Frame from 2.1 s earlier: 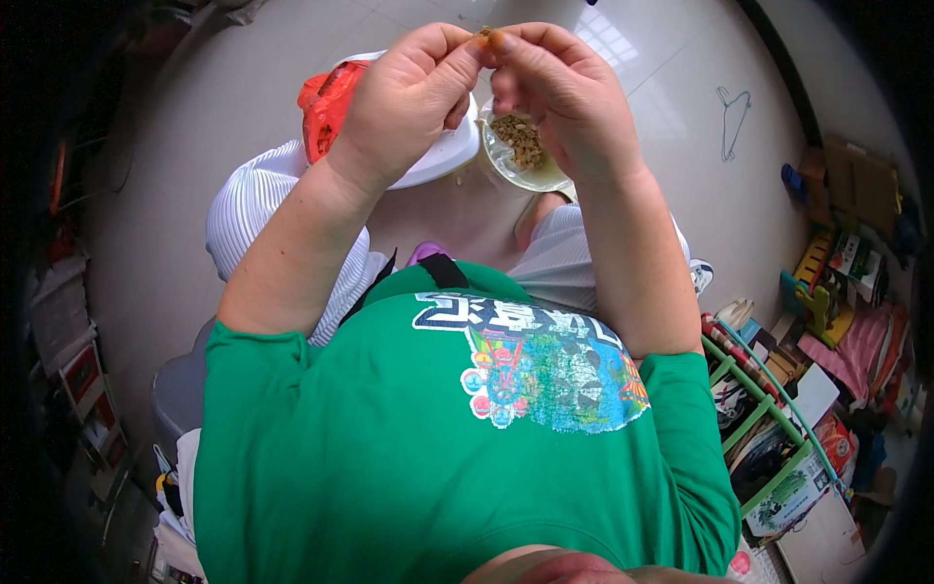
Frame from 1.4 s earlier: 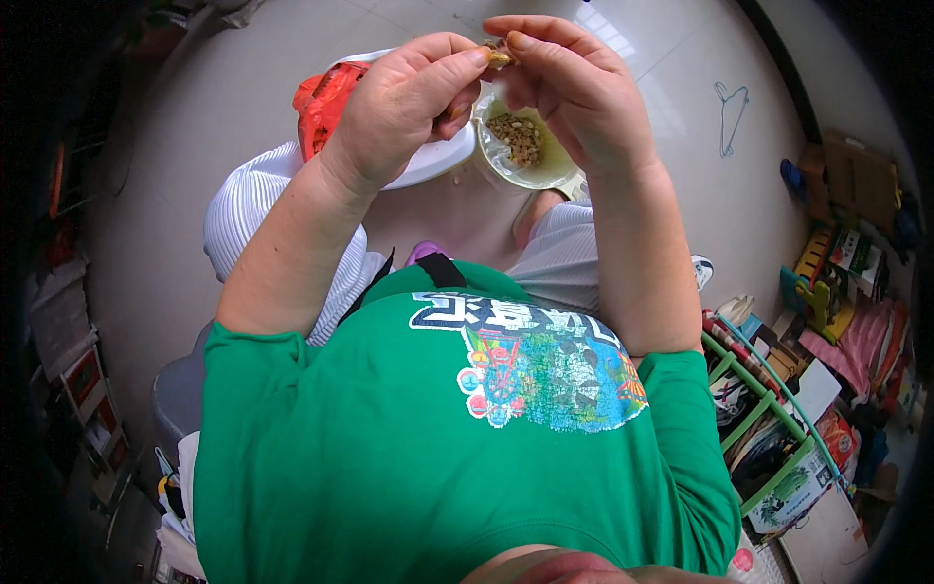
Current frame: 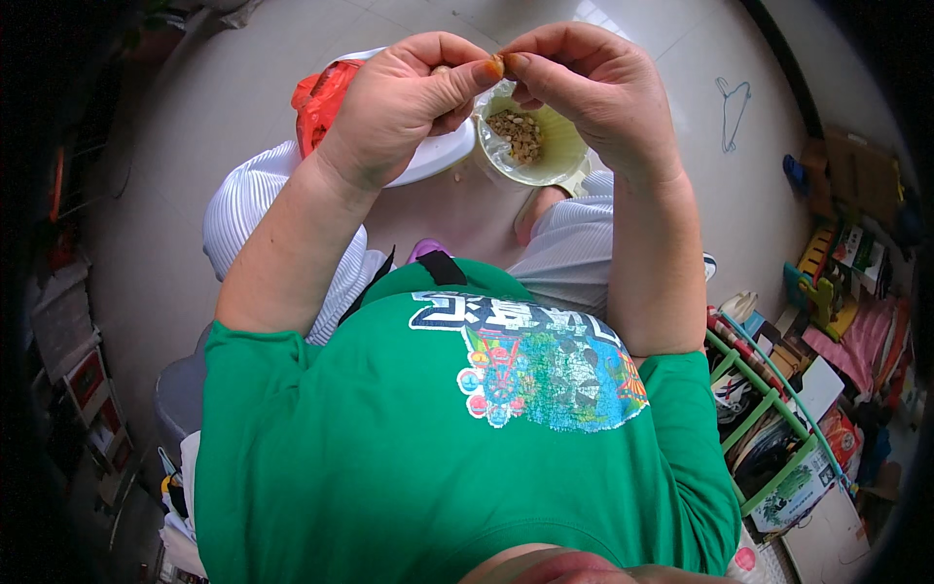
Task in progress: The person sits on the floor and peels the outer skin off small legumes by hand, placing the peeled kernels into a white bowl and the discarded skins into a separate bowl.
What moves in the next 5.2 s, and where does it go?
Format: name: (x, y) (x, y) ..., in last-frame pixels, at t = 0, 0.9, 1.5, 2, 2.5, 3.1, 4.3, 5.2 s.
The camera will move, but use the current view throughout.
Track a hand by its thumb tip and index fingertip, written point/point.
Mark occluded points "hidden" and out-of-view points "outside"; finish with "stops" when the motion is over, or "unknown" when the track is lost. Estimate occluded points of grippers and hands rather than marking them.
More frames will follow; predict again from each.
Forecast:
peanut: (499, 63) (488, 48) (495, 51) (467, 63) (444, 74) (480, 40) (475, 53) (476, 50)
left hand: (480, 68)/(496, 69) (464, 50)/(489, 51) (464, 47)/(503, 61) (444, 38)/(479, 53) (430, 19)/(485, 46) (443, 30)/(485, 65) (453, 25)/(513, 33) (445, 2)/(495, 7)
right hand: (518, 62)/(505, 53) (514, 52)/(499, 44) (535, 39)/(517, 25) (577, 85)/(553, 64) (524, 58)/(514, 40) (495, 57)/(485, 37) (479, 64)/(469, 52) (552, 59)/(540, 42)

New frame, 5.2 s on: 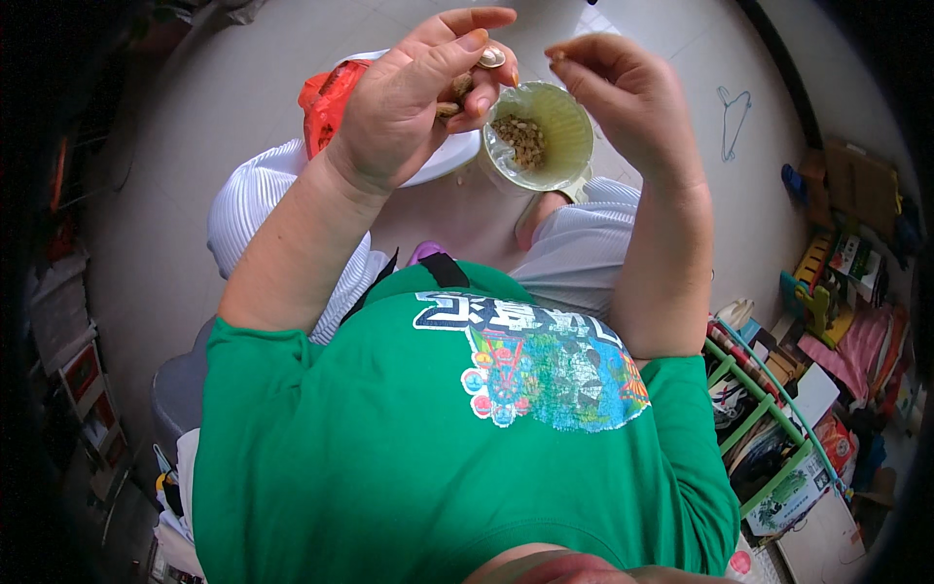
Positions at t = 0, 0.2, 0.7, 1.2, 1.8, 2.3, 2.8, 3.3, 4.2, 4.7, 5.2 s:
peanut: (492, 57) (501, 63) (516, 72) (516, 59) (516, 44) (477, 48) (478, 58) (476, 57) stops
handful of peanuts: (454, 96) (449, 110) hidden hidden hidden (435, 102) (436, 108) (438, 115) (438, 122) (439, 123) (441, 112)
left hand: (465, 8)/(512, 15) (468, 38)/(509, 47) (491, 55)/(519, 81) (526, 70)/(546, 76) (493, 44)/(527, 71) (447, 33)/(488, 65) (458, 46)/(481, 82) (453, 44)/(496, 71) (452, 47)/(493, 77) (450, 46)/(487, 79) (451, 41)/(481, 78)
right hand: (563, 67)/(551, 50) (566, 97)/(563, 71) (525, 85)/(519, 61) (575, 51)/(567, 40) (538, 53)/(534, 32) (488, 65)/(489, 43) (495, 63)/(488, 58) (494, 51)/(485, 49) stops

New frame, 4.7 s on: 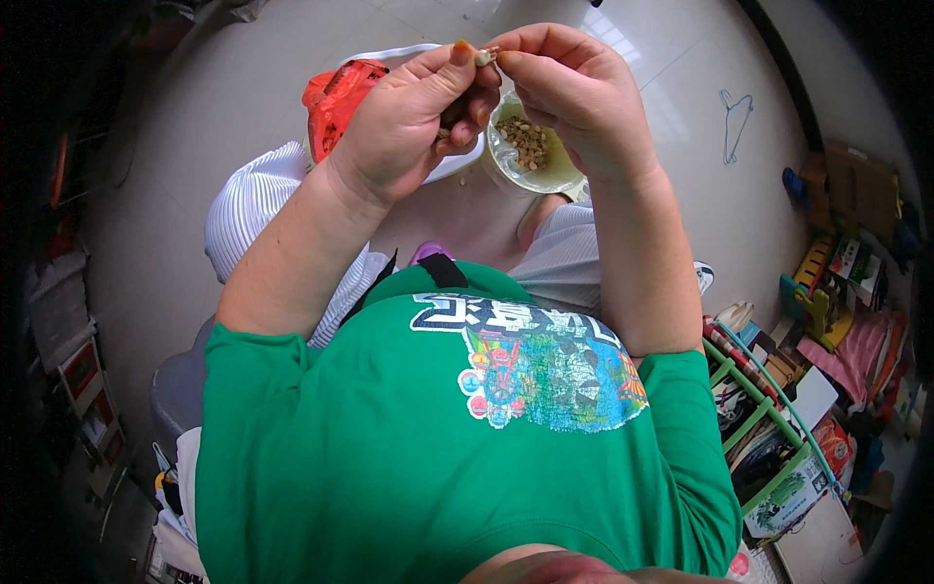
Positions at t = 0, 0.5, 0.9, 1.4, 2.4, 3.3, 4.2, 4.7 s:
left hand: (458, 48)/(494, 82) (459, 43)/(488, 81) (458, 40)/(485, 81) (462, 45)/(487, 78) (463, 47)/(493, 77) (478, 60)/(500, 64) (435, 85)/(432, 67) (499, 87)/(508, 69)
right hand: (508, 56)/(494, 52) (504, 58)/(494, 52) (494, 70)/(486, 57) (504, 63)/(490, 55) (503, 70)/(495, 60) (503, 61)/(501, 54) (580, 104)/(578, 100) (586, 38)/(579, 51)

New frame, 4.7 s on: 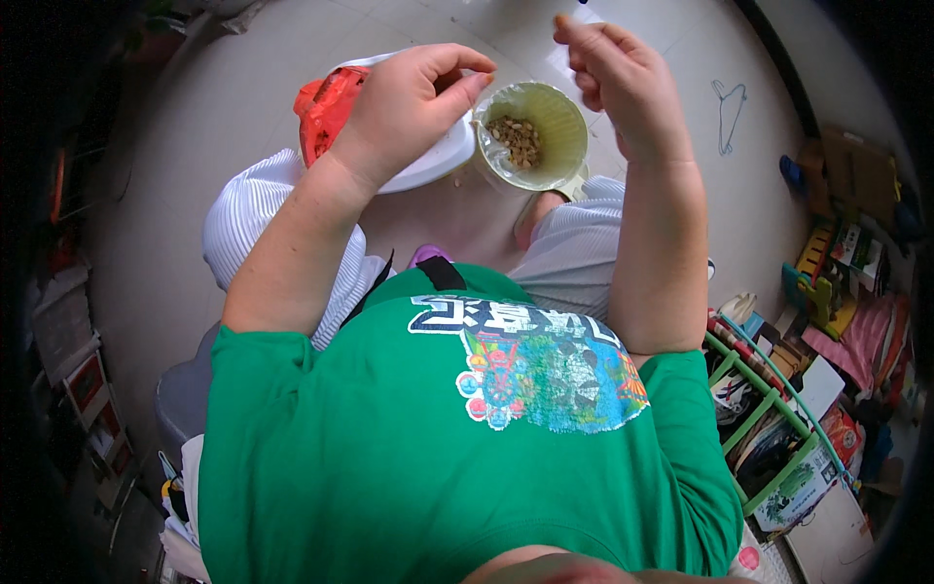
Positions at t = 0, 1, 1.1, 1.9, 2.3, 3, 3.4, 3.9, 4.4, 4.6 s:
peanut kernel: (560, 20) (471, 45) (471, 46) (475, 52) (467, 47) stops
left hand: (481, 83)/(489, 66) (449, 48)/(473, 50) (449, 49)/(472, 50) (442, 43)/(475, 53) (437, 44)/(473, 51) (439, 43)/(472, 65) (437, 42)/(470, 69) (436, 40)/(472, 69) (443, 55)/(471, 57) (445, 56)/(470, 56)
right hand: (564, 29)/(559, 44) (485, 59)/(481, 42) (486, 59)/(481, 43) (494, 53)/(480, 40) (477, 57)/(473, 47) (490, 56)/(475, 45) (485, 56)/(471, 48) (481, 56)/(464, 39) (488, 59)/(471, 48) (493, 53)/(470, 47)

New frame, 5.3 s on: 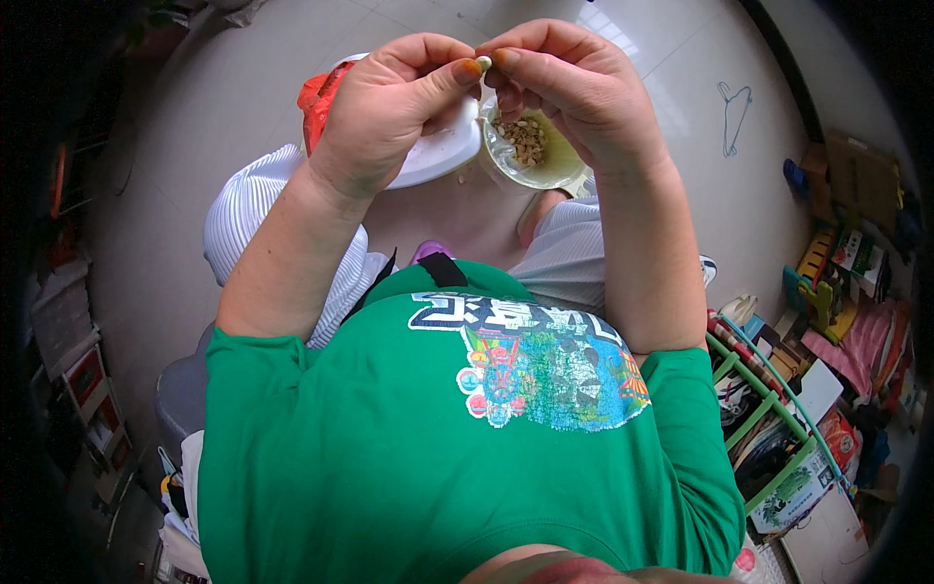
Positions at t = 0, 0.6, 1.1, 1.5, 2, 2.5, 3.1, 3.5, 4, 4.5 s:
peanut kernel: (483, 63) (484, 51) (480, 47) (485, 60) (486, 57) (471, 42) (457, 70) hidden hidden hidden
brown peanut pod: hidden hidden hidden hidden hidden hidden hidden (447, 81) (472, 51) (478, 47)
left hand: (465, 64)/(482, 62) (466, 60)/(487, 44) (461, 56)/(482, 44) (470, 64)/(482, 53) (471, 62)/(482, 50) (462, 54)/(472, 45) (454, 72)/(456, 67) (439, 16)/(489, 47) (456, 34)/(491, 67) (447, 34)/(489, 66)
right hand: (514, 56)/(489, 52) (501, 42)/(495, 38) (505, 39)/(498, 37) (502, 53)/(494, 48) (495, 53)/(492, 49) (500, 72)/(486, 69) (577, 95)/(569, 81) (534, 70)/(528, 51) (492, 50)/(480, 48) (496, 51)/(480, 40)

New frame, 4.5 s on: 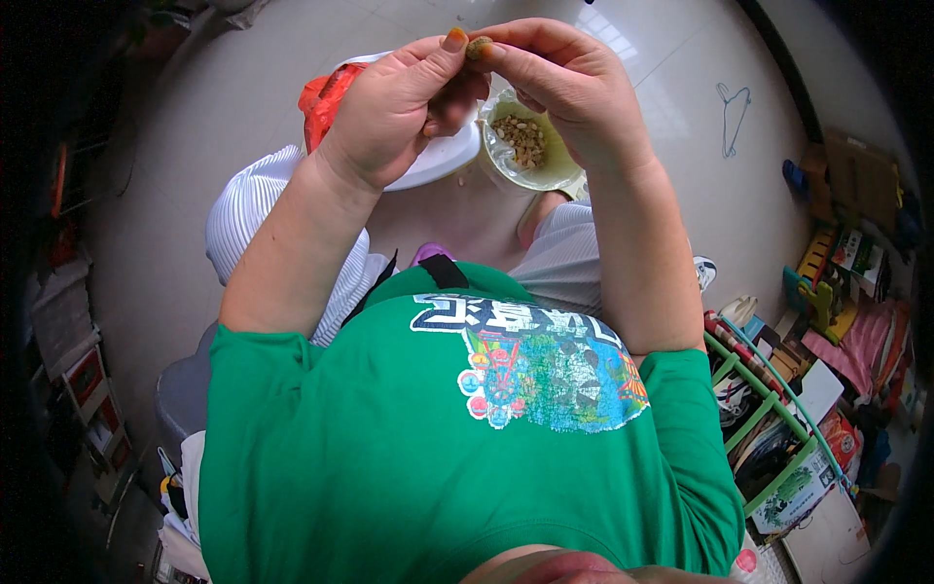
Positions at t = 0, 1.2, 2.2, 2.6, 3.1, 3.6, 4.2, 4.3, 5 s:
left hand: (447, 36)/(488, 67) (444, 48)/(497, 61) (504, 111)/(507, 36) (500, 107)/(501, 36) (454, 42)/(492, 65) (462, 55)/(507, 61) (463, 42)/(509, 70) (460, 42)/(511, 81) (477, 69)/(501, 75)
right hand: (495, 52)/(479, 41) (495, 59)/(490, 43) (491, 77)/(480, 62) (490, 75)/(479, 61) (499, 60)/(482, 37) (490, 54)/(467, 46) (504, 45)/(485, 45) (525, 48)/(502, 49) (513, 61)/(496, 51)

